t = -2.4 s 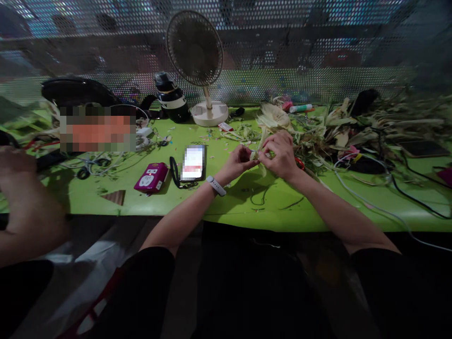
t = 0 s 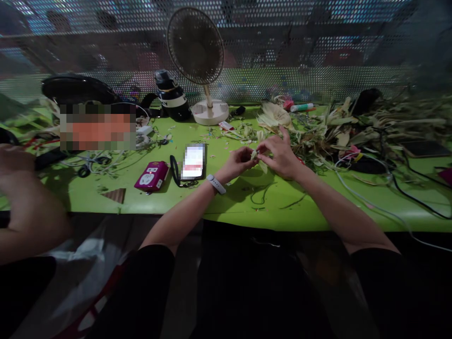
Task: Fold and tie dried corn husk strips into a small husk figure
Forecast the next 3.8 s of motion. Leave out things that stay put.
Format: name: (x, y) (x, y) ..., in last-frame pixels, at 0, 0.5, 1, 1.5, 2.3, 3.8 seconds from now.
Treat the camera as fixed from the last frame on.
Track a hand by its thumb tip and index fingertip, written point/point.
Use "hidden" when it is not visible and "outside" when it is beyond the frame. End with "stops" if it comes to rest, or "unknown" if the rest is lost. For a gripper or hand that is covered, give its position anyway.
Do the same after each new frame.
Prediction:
left hand: (262, 163)/(254, 158) (259, 160)/(252, 155) (257, 157)/(249, 153) (261, 162)/(253, 155) (257, 145)/(249, 153) (262, 154)/(261, 161)
right hand: (257, 155)/(254, 152) (258, 155)/(255, 150) (256, 154)/(255, 147) (257, 152)/(254, 147) (253, 151)/(256, 153) (258, 144)/(257, 138)

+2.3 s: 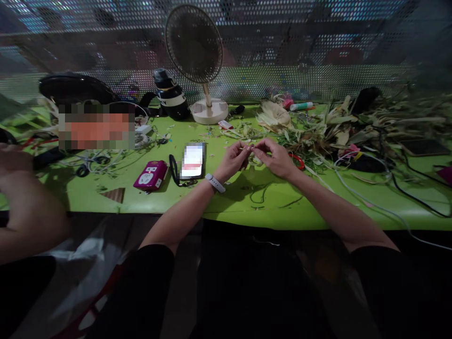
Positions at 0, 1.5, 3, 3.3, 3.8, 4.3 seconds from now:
left hand: (256, 144)/(248, 152) (261, 153)/(261, 160) (253, 145)/(246, 151) (255, 146)/(250, 150) (253, 146)/(251, 150) (256, 147)/(254, 156)
right hand: (252, 150)/(255, 152) (257, 143)/(257, 137) (257, 148)/(258, 151) (257, 148)/(258, 150) (265, 137)/(264, 138) (257, 149)/(260, 152)

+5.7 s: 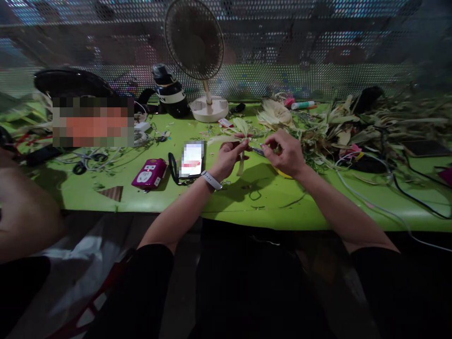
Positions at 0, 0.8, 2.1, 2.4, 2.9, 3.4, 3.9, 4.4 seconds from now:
small pale corn husk figure: (244, 140) (247, 145) (259, 154) (260, 159) (255, 152) (255, 154) (248, 144) (246, 147)
left hand: (251, 141)/(247, 141) (255, 150)/(247, 151) (267, 160)/(255, 170) (273, 173)/(259, 181) (261, 154)/(258, 159) (258, 147)/(257, 154) (252, 142)/(253, 139) (252, 142)/(250, 142)
right hand: (259, 149)/(261, 149) (259, 152)/(259, 155) (257, 141)/(260, 150) (252, 144)/(259, 154) (259, 154)/(267, 159) (268, 135)/(268, 137) (249, 159)/(250, 162) (242, 163)/(248, 169)

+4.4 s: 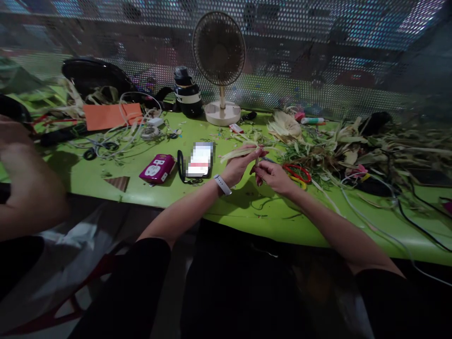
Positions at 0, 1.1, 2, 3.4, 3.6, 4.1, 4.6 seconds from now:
small pale corn husk figure: (256, 154) (261, 155) (261, 158) (270, 161) (268, 164) (263, 157) (261, 157)
left hand: (263, 150)/(260, 150) (269, 157)/(262, 159) (269, 162)/(266, 163) (274, 167)/(266, 176) (276, 178)/(266, 183) (268, 156)/(266, 163) (268, 156)/(262, 162)
right hand: (251, 169)/(255, 176) (260, 165)/(266, 173) (267, 156)/(267, 158) (271, 150)/(264, 154) (268, 154)/(262, 157) (279, 142)/(272, 149) (267, 155)/(270, 158)

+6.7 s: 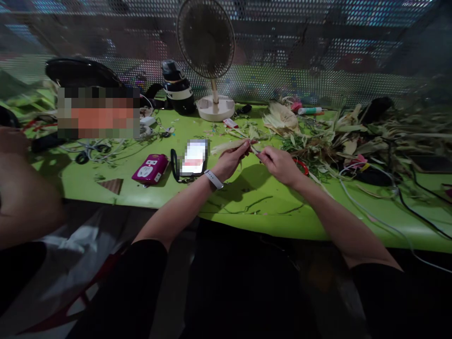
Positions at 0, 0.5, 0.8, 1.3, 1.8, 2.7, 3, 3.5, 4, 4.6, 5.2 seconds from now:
small pale corn husk figure: (251, 146) (253, 145) (256, 149) (257, 155) (261, 163) (258, 153) (258, 150) (259, 149) (255, 146) (260, 154) (264, 154)
left hand: (250, 142)/(253, 143) (253, 141)/(253, 147) (260, 146)/(256, 158) (263, 156)/(261, 163) (270, 175)/(262, 177) (262, 152)/(260, 157) (261, 149)/(258, 151) (260, 151)/(259, 150) (256, 141)/(252, 156) (262, 153)/(259, 155) (266, 158)/(261, 161)
right hand: (256, 154)/(262, 162) (263, 147)/(265, 149) (262, 153)/(256, 148) (264, 151)/(261, 153) (253, 159)/(250, 157) (271, 145)/(266, 148) (269, 158)/(262, 158) (262, 155)/(259, 159) (258, 157)/(259, 162) (261, 163)/(260, 162) (266, 143)/(266, 151)

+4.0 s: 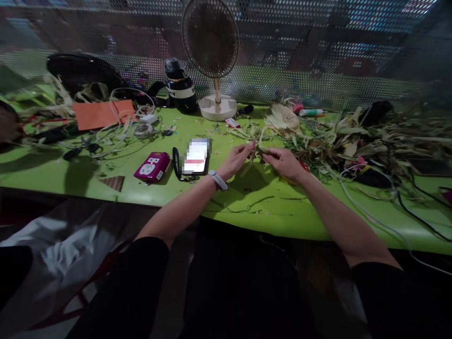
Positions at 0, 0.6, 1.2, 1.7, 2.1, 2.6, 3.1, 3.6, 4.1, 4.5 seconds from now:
small pale corn husk figure: (257, 146) (262, 154) (266, 154) (269, 156) (267, 156) (265, 155) (260, 148) (263, 149) (256, 146) (261, 154)
left hand: (258, 141)/(254, 156) (265, 153)/(261, 155) (268, 158)/(263, 161) (272, 165)/(264, 168) (271, 166)/(264, 163) (269, 164)/(265, 166) (267, 152)/(262, 157) (264, 150)/(259, 159) (257, 145)/(256, 147) (267, 157)/(260, 162)
right hand: (260, 157)/(260, 162) (263, 163)/(261, 162) (269, 143)/(268, 151) (271, 135)/(269, 148) (269, 143)/(270, 140) (261, 150)/(264, 151) (269, 142)/(269, 140) (265, 146)/(265, 149) (256, 161)/(261, 165) (266, 144)/(268, 149)

